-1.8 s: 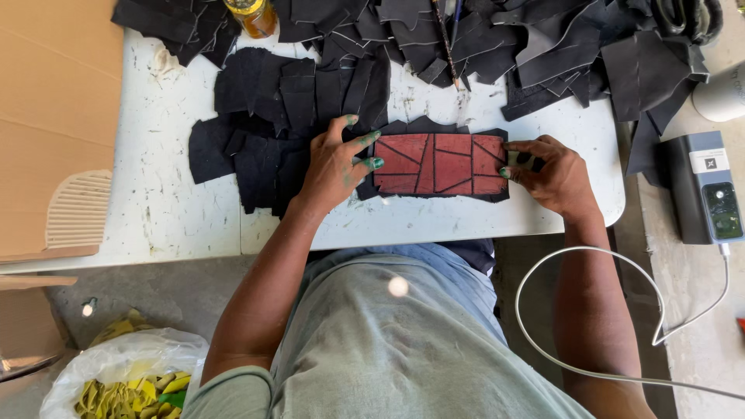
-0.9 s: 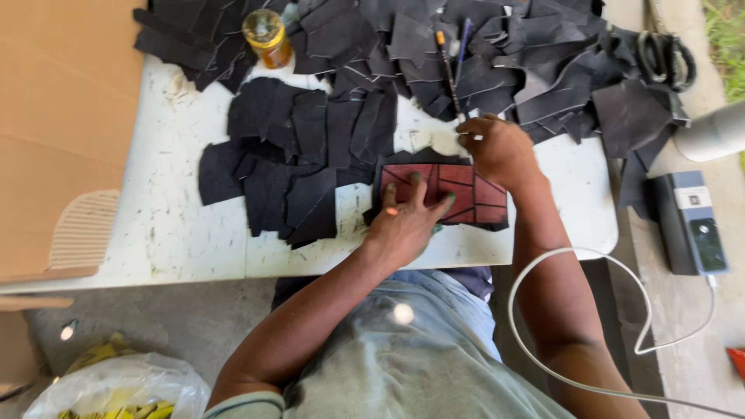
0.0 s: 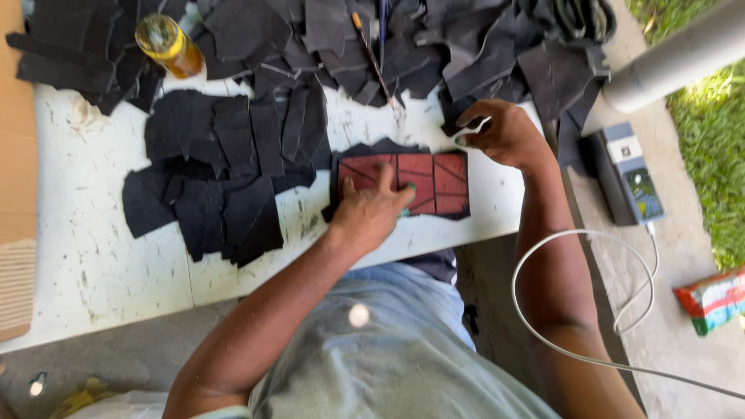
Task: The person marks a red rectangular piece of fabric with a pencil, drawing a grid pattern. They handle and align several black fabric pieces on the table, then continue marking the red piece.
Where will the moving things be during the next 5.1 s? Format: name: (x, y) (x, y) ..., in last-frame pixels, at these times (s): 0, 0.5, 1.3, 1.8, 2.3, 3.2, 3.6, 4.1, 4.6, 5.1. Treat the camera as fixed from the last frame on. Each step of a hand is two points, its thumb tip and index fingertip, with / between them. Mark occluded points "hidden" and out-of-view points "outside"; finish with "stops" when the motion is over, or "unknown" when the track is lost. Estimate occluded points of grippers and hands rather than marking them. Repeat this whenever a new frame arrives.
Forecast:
red rectangular template with black lines: (404, 184) (398, 176) (417, 169) (416, 172) (418, 167) (405, 178) (403, 185) (401, 183) (406, 174) (405, 183)
black pencil with red eraser: (374, 61) (357, 43) (335, 161) (334, 138) (335, 160) (359, 106) (471, 113) (420, 120) (356, 107) (428, 108)
left hand: (384, 210)/(404, 185) (401, 210)/(423, 171) (421, 203)/(407, 182) (420, 201)/(414, 173) (424, 198)/(412, 172) (411, 203)/(427, 162) (422, 207)/(433, 172) (428, 204)/(437, 167) stops
right hand: (462, 138)/(465, 124) (371, 70)/(374, 45) (344, 183)/(340, 173) (342, 159)/(343, 146) (342, 176)/(342, 165) (359, 138)/(358, 130) (455, 141)/(454, 134) (425, 140)/(419, 126) (353, 134)/(353, 130) (418, 137)/(415, 131)

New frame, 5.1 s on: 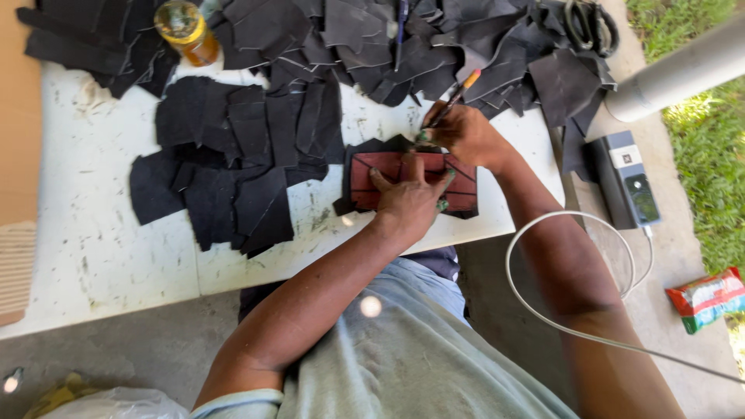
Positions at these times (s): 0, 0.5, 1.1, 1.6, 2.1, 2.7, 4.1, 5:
black pencil with red eraser: (446, 108) (386, 105) (379, 105) (413, 111) (452, 109) (479, 116) (513, 173) (508, 183)
right hand: (431, 137)/(429, 131) (376, 135)/(373, 130) (367, 139)/(364, 134) (384, 144)/(392, 145) (420, 143)/(425, 147) (458, 144)/(460, 141) (483, 192)/(484, 188) (484, 205)/(486, 202)

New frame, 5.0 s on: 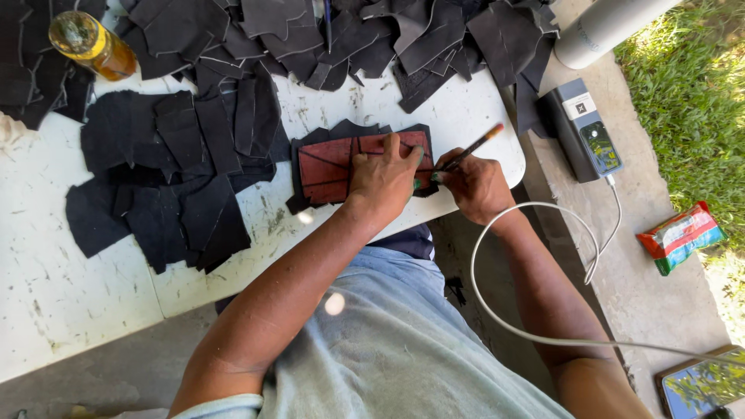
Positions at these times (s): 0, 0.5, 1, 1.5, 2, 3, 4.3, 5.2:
black pencil with red eraser: (467, 151) (463, 154) (484, 169) (470, 170) (458, 184) (480, 170) (421, 189) (379, 195)
left hand: (406, 177)/(415, 147) (405, 175)/(414, 146) (397, 165)/(427, 158) (397, 166)/(423, 158) (398, 169)/(422, 162) (391, 166)/(421, 158) (370, 181)/(400, 163) (335, 185)/(387, 168)
right hand: (445, 179)/(447, 175) (445, 176)/(444, 168) (452, 188)/(448, 182) (443, 186)/(444, 180) (417, 194)/(415, 184) (450, 188)/(449, 182) (389, 203)/(387, 194) (359, 207)/(352, 199)

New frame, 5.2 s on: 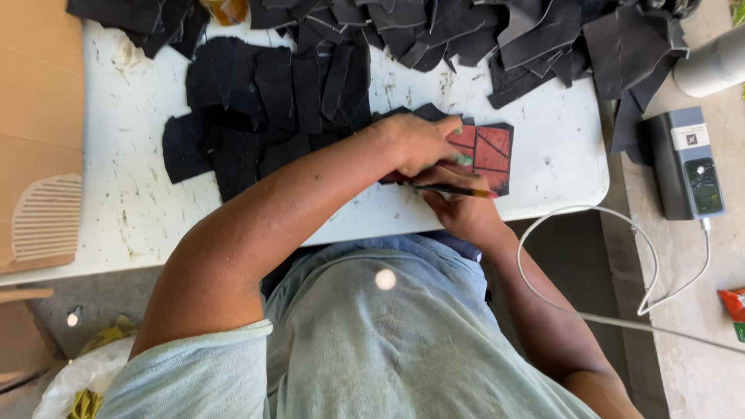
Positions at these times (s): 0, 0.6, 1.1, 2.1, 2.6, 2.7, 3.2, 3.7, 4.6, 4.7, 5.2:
black pencil with red eraser: (452, 190) (428, 185) (417, 190) (391, 118) (401, 142) (405, 141) (405, 138) (412, 137) (413, 130) (404, 134) (416, 76)
left hand: (407, 172)/(461, 166) (404, 168)/(463, 161) (416, 180)/(466, 161) (472, 215)/(457, 186) (479, 207)/(476, 164) (476, 209)/(474, 169) (477, 193)/(478, 149) (473, 202)/(475, 157) (473, 200)/(473, 156) (476, 197)/(475, 152) (475, 197)/(470, 166)
right hand: (429, 197)/(425, 187) (408, 199)/(408, 190) (403, 197)/(402, 187) (381, 146)/(395, 143) (394, 168)/(392, 162) (394, 168)/(393, 161) (396, 170)/(403, 163) (398, 165)/(401, 159) (393, 164)/(402, 163) (391, 163)/(394, 158) (399, 113)/(400, 107)

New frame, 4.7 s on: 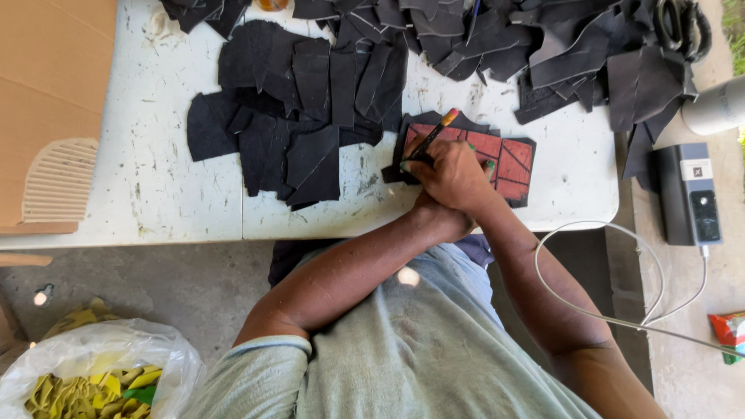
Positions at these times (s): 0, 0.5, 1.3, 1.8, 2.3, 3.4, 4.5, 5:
red rectangular template with black lines: (468, 162) (466, 166) (462, 172) (460, 167) (496, 169) (454, 164) (457, 150) (473, 148)
black pencil with red eraser: (428, 139) (446, 84) (580, 135) (580, 160) (586, 130) (621, 130) (552, 156) (519, 125)
black patchwork fabric piece: (463, 158) (463, 158) (463, 158) (463, 158) (501, 173) (506, 110) outside outside
left hand: (487, 208)/(491, 165) (487, 208)/(484, 177) (478, 195)/(502, 166) (475, 193)/(505, 150) (458, 204)/(466, 129) (381, 74)/(429, 60) outside (246, 125)/(236, 110)
right hand: (411, 166)/(414, 161) (425, 117)/(425, 112) (544, 155)/(545, 157) (551, 180)/(548, 173) (572, 158)/(594, 144) (544, 149)/(557, 113) (505, 179)/(507, 154) (494, 171)/(542, 120)

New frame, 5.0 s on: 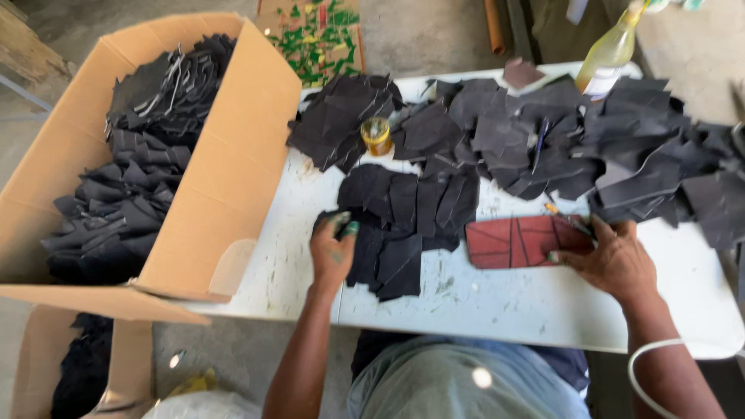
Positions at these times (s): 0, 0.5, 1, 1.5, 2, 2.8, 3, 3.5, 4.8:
red rectangular template with black lines: (530, 241) (522, 229) (519, 226) (514, 227) (510, 226) (548, 190) stops
black pencil with red eraser: (572, 223) (562, 199) (570, 211) (540, 220) (537, 199) (613, 126) (525, 157) (469, 205) hidden
black patchwork fabric piece: (390, 261) (390, 261) (378, 255) (328, 253) (314, 246) (384, 261) (412, 262) (448, 278) (498, 270)
left hand: (352, 225)/(346, 215) (338, 240)/(336, 231) (407, 269)/(378, 234) (324, 262)/(323, 250) (276, 259)/(288, 244) (348, 263)/(357, 246) (370, 257)/(387, 239) (414, 249)/(439, 256) (457, 256)/(463, 241)
right hand: (553, 261)/(591, 219) (549, 243)/(577, 203) (556, 242)/(575, 215) (538, 251)/(554, 206) (533, 250)/(559, 196) (606, 155)/(615, 140) (514, 188)/(535, 155) (493, 261)/(488, 256) (567, 269)/(566, 238)

